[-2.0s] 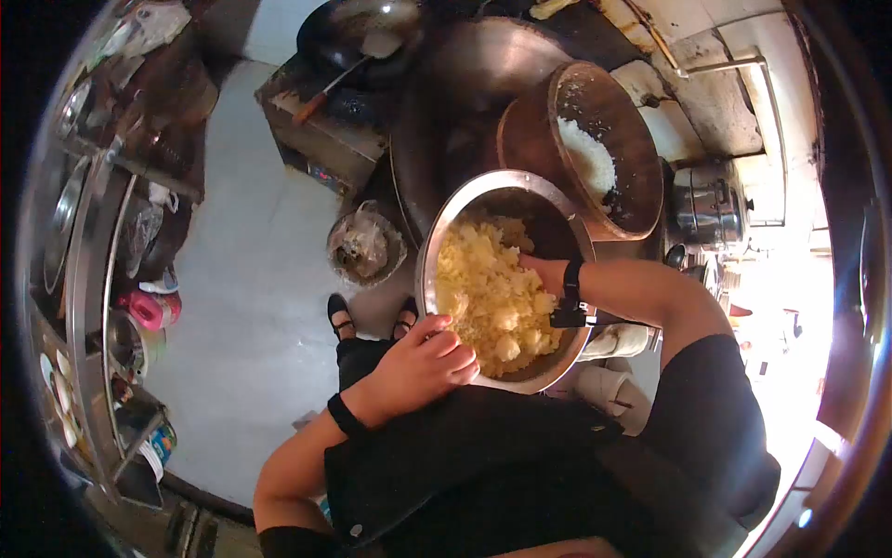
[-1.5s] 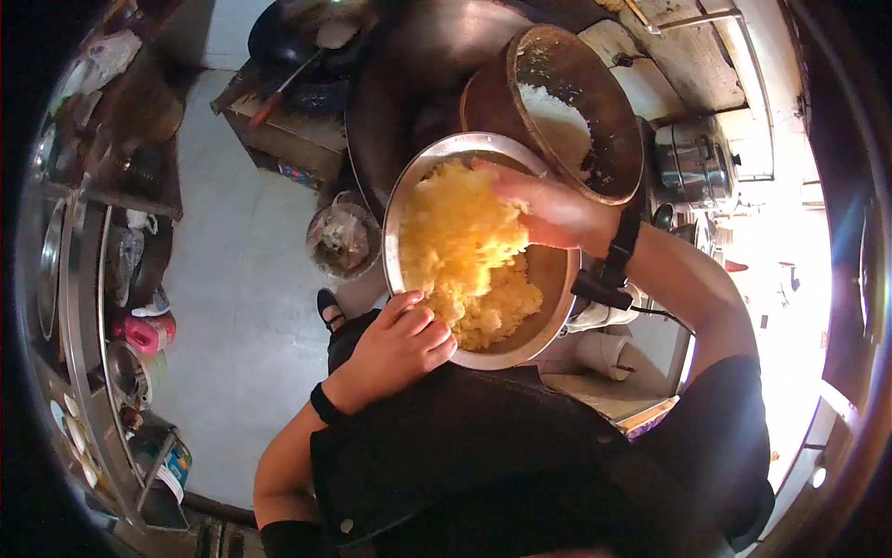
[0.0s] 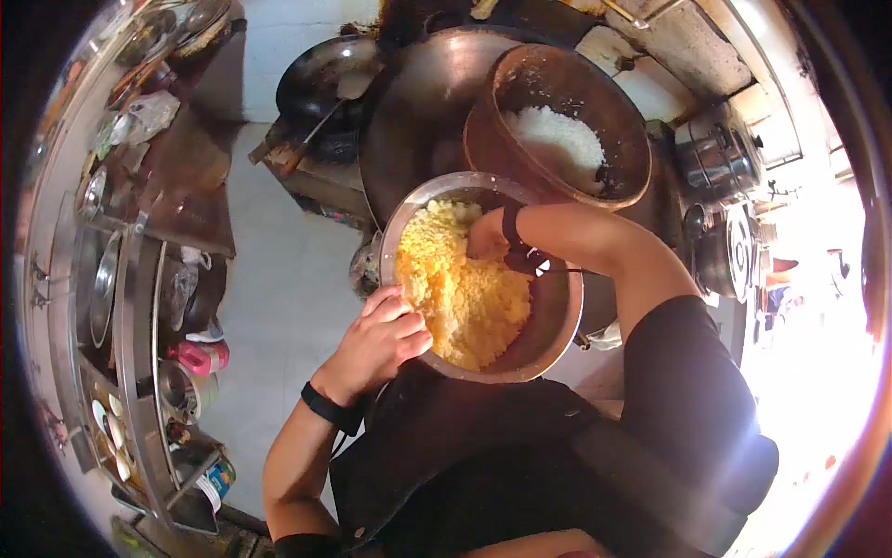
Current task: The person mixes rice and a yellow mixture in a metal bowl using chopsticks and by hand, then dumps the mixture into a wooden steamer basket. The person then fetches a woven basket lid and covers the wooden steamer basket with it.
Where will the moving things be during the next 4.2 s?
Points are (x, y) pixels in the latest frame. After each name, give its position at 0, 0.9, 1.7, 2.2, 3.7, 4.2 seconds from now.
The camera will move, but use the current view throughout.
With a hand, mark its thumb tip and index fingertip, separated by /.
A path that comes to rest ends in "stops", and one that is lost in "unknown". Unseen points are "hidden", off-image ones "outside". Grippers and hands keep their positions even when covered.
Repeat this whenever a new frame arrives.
stainless steel mixing bowl: (482, 276) (476, 277) (457, 295) (450, 299) (473, 294) (467, 297)
yellow rice mixture: (460, 286) (461, 286) (444, 304) (442, 315) (469, 317) (467, 304)
left hand: (413, 342)/(421, 338) (397, 323)/(368, 284) (359, 295)/(346, 264) (357, 302)/(342, 268) (379, 306)/(358, 274) (377, 312)/(357, 281)
right hand: (467, 251)/(473, 257) (447, 235)/(441, 209) (493, 328)/(464, 325) (465, 275)/(458, 254) (426, 274)/(424, 239) (494, 301)/(472, 237)

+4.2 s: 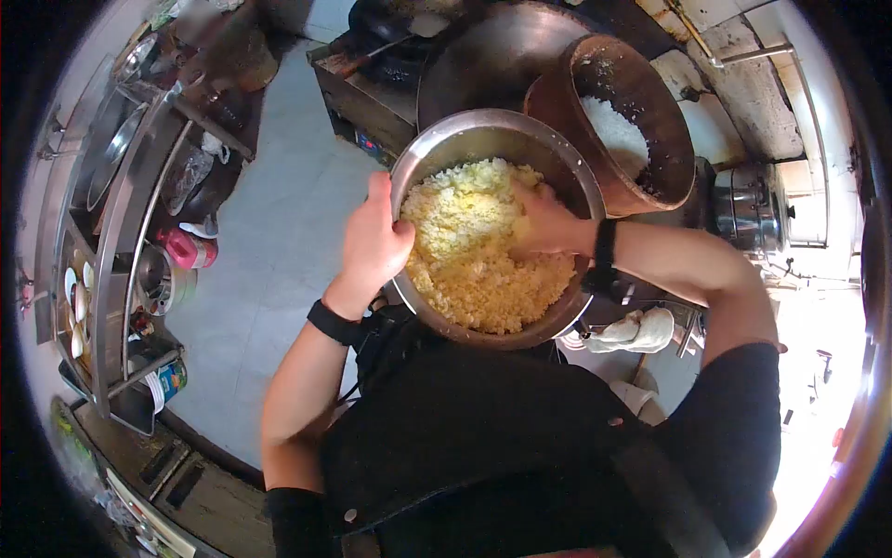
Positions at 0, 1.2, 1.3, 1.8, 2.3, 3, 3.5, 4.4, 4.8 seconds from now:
stainless steel mixing bowl: (498, 229) (494, 222) (495, 223) (494, 208) (500, 208) (503, 206) (499, 213) (497, 217) (500, 220)
yellow rice mixture: (486, 247) (486, 265) (490, 268) (493, 222) (484, 231) (483, 212) (479, 209) (482, 194) (492, 204)
left hand: (398, 216)/(388, 176) (396, 215)/(383, 177) (397, 212)/(385, 174) (409, 237)/(391, 191) (418, 240)/(401, 195) (418, 230)/(397, 183) (408, 230)/(394, 188) (403, 221)/(391, 183) (405, 218)/(396, 179)
right hand: (515, 252)/(512, 182) (411, 216)/(415, 220) (435, 230)/(440, 229) (549, 224)/(531, 194) (515, 198)/(483, 215) (542, 295)/(528, 299) (488, 290)/(491, 289) (439, 279)/(439, 271) (507, 246)/(479, 236)

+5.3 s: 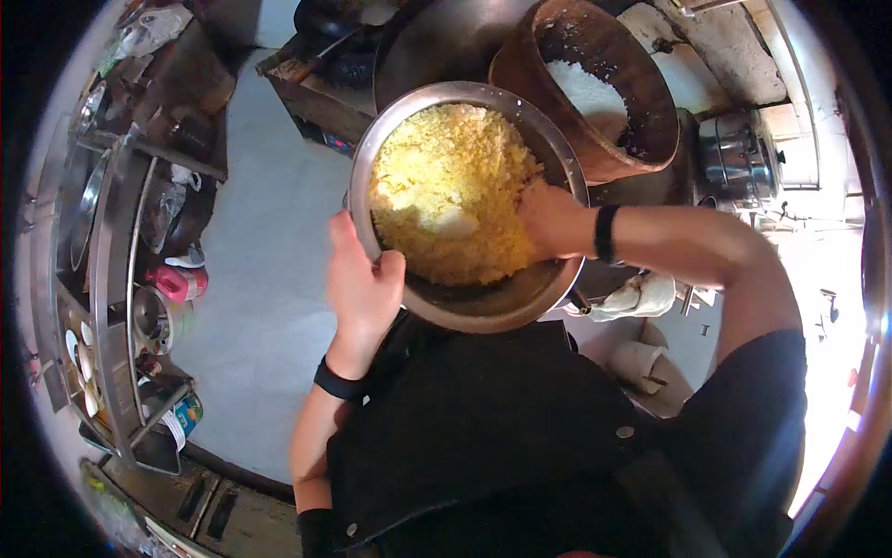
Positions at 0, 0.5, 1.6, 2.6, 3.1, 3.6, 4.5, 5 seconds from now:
yellow rice mixture: (456, 193) (446, 201) (445, 212) (451, 209) (460, 214) (455, 213) (468, 223) (481, 238)
right hand: (545, 240)/(538, 214) (433, 240)/(418, 249) (446, 229)/(453, 226) (489, 229)/(482, 224) (473, 180)/(468, 175) (482, 164)/(446, 144) (478, 186)/(451, 158) (428, 280)/(424, 255)

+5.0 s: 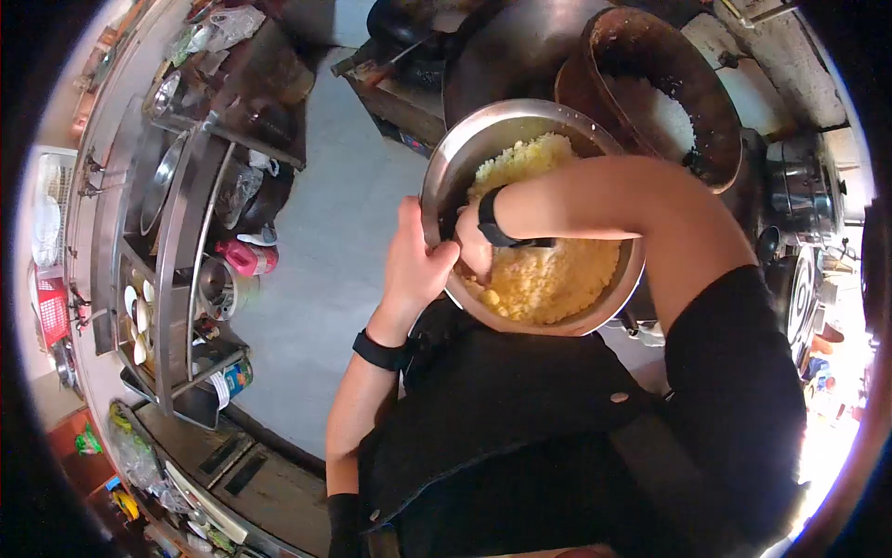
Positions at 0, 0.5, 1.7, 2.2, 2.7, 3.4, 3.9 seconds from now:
yellow rice mixture: (539, 248) (535, 232) (518, 237) (512, 232) (503, 228) (515, 235) (504, 222)
left hand: (448, 235)/(428, 201) (449, 241)/(434, 210) (435, 247)/(419, 216) (430, 252)/(411, 222) (432, 253)/(417, 221) (431, 246)/(408, 211) (439, 245)/(418, 212)
right hand: (484, 283)/(484, 259) (583, 200)/(559, 185) (482, 159)/(491, 157) (552, 204)/(550, 225) (520, 183)/(495, 203) (526, 196)/(533, 202) (542, 190)/(525, 178)

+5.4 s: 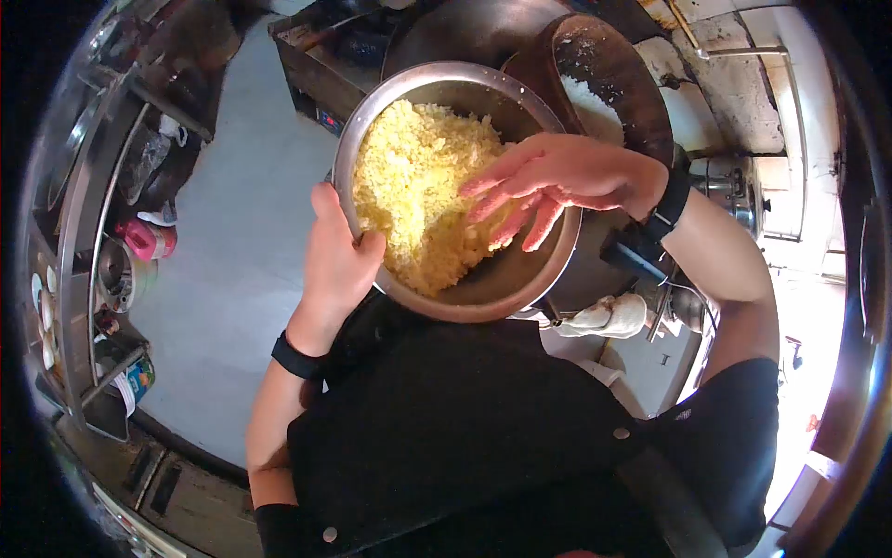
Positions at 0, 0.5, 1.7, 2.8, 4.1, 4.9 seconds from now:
stainless steel mixing bowl: (457, 191) (449, 185) (468, 194) (460, 196) (461, 197) (486, 204)
yellow rice mixture: (426, 194) (434, 196) (460, 202) (442, 215) (457, 240) (482, 214)
left hand: (367, 220)/(340, 192) (368, 226)/(340, 188) (365, 222)/(347, 191) (356, 217)/(335, 186) (361, 210)/(335, 175) (388, 210)/(374, 175)
right hand: (501, 185)/(467, 186) (466, 155)/(461, 168) (494, 101)/(466, 105) (466, 147)/(441, 126) (361, 215)/(367, 212) (509, 268)/(490, 259)

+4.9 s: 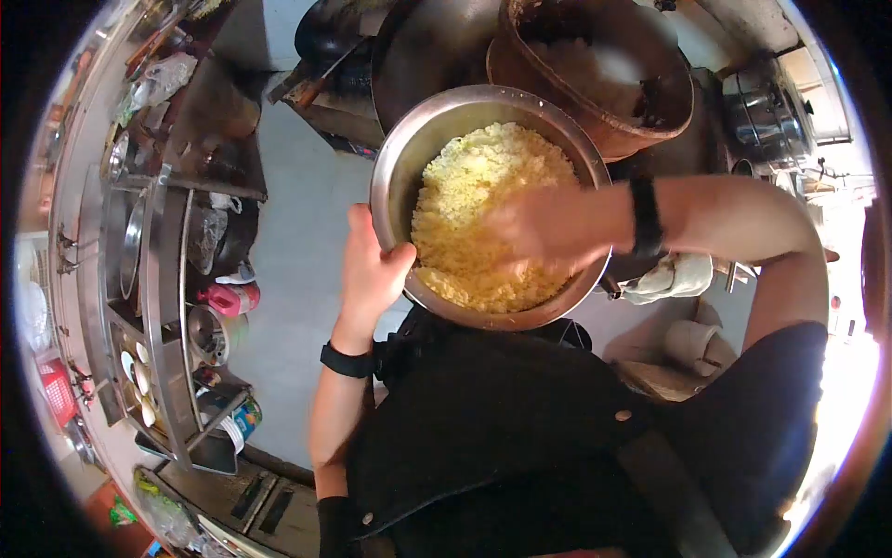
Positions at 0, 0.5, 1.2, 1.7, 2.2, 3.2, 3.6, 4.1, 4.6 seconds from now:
stainless steel mixing bowl: (491, 208) (481, 205) (458, 207) (440, 198) (463, 52) (629, 26) (618, 17) (609, 10) outside
yellow rice mixture: (492, 218) (494, 229) (470, 212) (461, 198) (480, 65) (622, 26) (610, 19) (600, 17) (596, 1)
left hand: (403, 240)/(381, 214) (394, 243)/(373, 219) (371, 264)/(350, 235) (330, 237)/(318, 202) (265, 54)/(224, 17) outside outside outside outside
right hand: (531, 262)/(511, 257) (449, 219)/(442, 199) (463, 215)/(460, 182) (548, 207)/(553, 186) (601, 106)/(606, 82) (668, 100)/(687, 106) (659, 91)/(668, 80) (666, 64)/(679, 61) (675, 71)/(685, 56)

